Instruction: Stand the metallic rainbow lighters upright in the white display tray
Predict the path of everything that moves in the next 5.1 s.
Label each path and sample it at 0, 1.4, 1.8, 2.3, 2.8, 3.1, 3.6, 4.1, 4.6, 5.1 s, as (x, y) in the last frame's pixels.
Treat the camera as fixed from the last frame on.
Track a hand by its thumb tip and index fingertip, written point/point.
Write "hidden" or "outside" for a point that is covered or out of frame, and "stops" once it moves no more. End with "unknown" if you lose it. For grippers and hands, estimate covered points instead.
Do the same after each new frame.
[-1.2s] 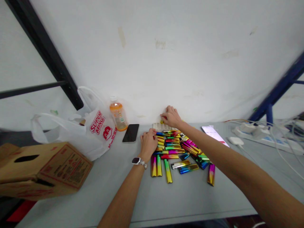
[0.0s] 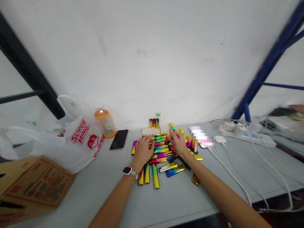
blue and gold lighter: (171, 134) (160, 131) (149, 123) stops
silver and gold lighter: hidden hidden hidden hidden hidden (157, 133) (157, 130) (166, 131) (169, 134) (168, 134)
right hand: (169, 130)/(172, 140) (158, 133)/(156, 129) (148, 123)/(147, 122) (147, 122)/(146, 122) (150, 125)/(145, 119) (157, 134)/(155, 132) (154, 130)/(156, 130) (164, 131)/(165, 134) (166, 133)/(170, 140) (165, 134)/(169, 141)

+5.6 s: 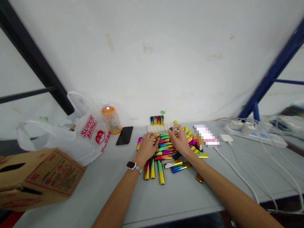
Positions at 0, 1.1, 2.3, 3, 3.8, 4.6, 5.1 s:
silver and gold lighter: (173, 130) (147, 122) stops
red and gold lighter: hidden hidden hidden (153, 134) hidden hidden (165, 127)
left hand: (157, 141)/(158, 139) (154, 141)/(153, 137) (155, 141)/(154, 138) (149, 140)/(149, 136) (156, 137)/(155, 135) (155, 139)/(154, 137) (157, 142)/(158, 142)
right hand: (168, 131)/(172, 131) (148, 120)/(147, 120) (148, 119)/(147, 119) (155, 136)/(157, 134) unknown

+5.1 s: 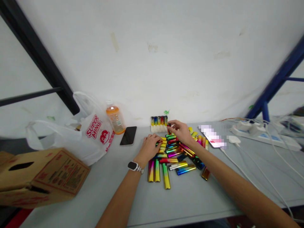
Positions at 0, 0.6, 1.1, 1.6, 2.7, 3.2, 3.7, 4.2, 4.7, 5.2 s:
red and gold lighter: (170, 127) (163, 120) stops
red and gold lighter: hidden (160, 141) (159, 140) (159, 139) (173, 137) (177, 137) (173, 132) (169, 128) (160, 120) (159, 122)
left hand: (161, 142)/(163, 142) (156, 142)/(159, 140) (160, 140)/(157, 139) (161, 141)/(157, 141) (165, 135)/(163, 128) (166, 142)/(164, 137) (157, 142)/(162, 137) (158, 140)/(160, 138) (157, 139)/(156, 139) (158, 141)/(156, 140)
right hand: (168, 127)/(168, 125) (162, 120)/(161, 119) (161, 119)/(160, 118) (161, 120)/(161, 119) (173, 128)/(173, 142) (182, 125)/(177, 142) unknown

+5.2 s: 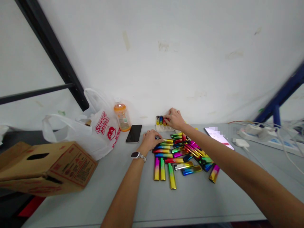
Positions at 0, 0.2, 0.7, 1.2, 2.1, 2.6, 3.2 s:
gold metallic lighter: (167, 141) (167, 140) (172, 132) (182, 135) (182, 136) (167, 127) (161, 121)
green and gold lighter: (166, 144) (166, 144) hidden hidden (166, 143) (167, 141) (161, 134)
left hand: (163, 140)/(161, 139) (163, 140)/(161, 139) (174, 136)/(172, 124) (169, 138)/(168, 138) (168, 144)/(166, 143) (167, 143)/(166, 141) (162, 137)/(163, 133)
right hand: (165, 120)/(164, 117) (166, 123)/(165, 117) (176, 127)/(170, 137) (182, 129)/(181, 141) (183, 128)/(177, 137) (166, 125)/(165, 124) (161, 119)/(161, 119)

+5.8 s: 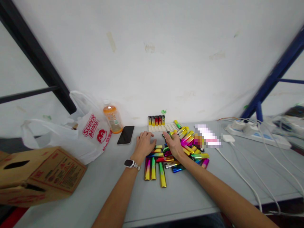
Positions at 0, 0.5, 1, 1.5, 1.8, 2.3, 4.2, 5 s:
green and gold lighter: (169, 134) (167, 134) (164, 129) (149, 121) stops
magenta and gold lighter: hidden hidden hidden (153, 144) (153, 142) (154, 135) (168, 135) (164, 121)
blue and gold lighter: (154, 148) (154, 148) (154, 148) (154, 148) (154, 148) (154, 148) (156, 145) (156, 141)
left hand: (155, 140)/(154, 137) (159, 141)/(158, 138) (156, 141)/(156, 138) (150, 143)/(151, 143) (152, 143)/(152, 142) (153, 138)/(153, 137) (158, 146)/(157, 144) (158, 143)/(159, 141)
right hand: (163, 132)/(166, 143) (164, 131)/(167, 142) (162, 130)/(160, 130) (152, 121)/(150, 119) (149, 121)/(147, 121) (151, 119)/(150, 115) (168, 128)/(164, 137) (163, 120)/(162, 118)

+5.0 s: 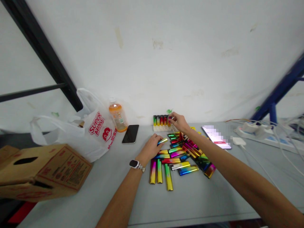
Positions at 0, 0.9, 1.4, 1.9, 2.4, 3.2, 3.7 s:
blue and gold lighter: (162, 141) (159, 134) (161, 134) (171, 133) (179, 132) (176, 133) (170, 121)
gold metallic lighter: (163, 152) (163, 152) (163, 152) (163, 152) (162, 150) (161, 136) (162, 134)
left hand: (163, 143)/(164, 141) (163, 135)/(163, 133) (164, 135)/(159, 126) (167, 133)/(164, 126) (167, 154)/(166, 151) (165, 138)/(162, 139) (163, 137)/(164, 137)
right hand: (169, 120)/(168, 118) (171, 119)/(169, 119) (168, 121)/(167, 117) (172, 124)/(172, 141) (180, 124)/(178, 137) (177, 125)/(175, 136) (168, 123)/(168, 121)

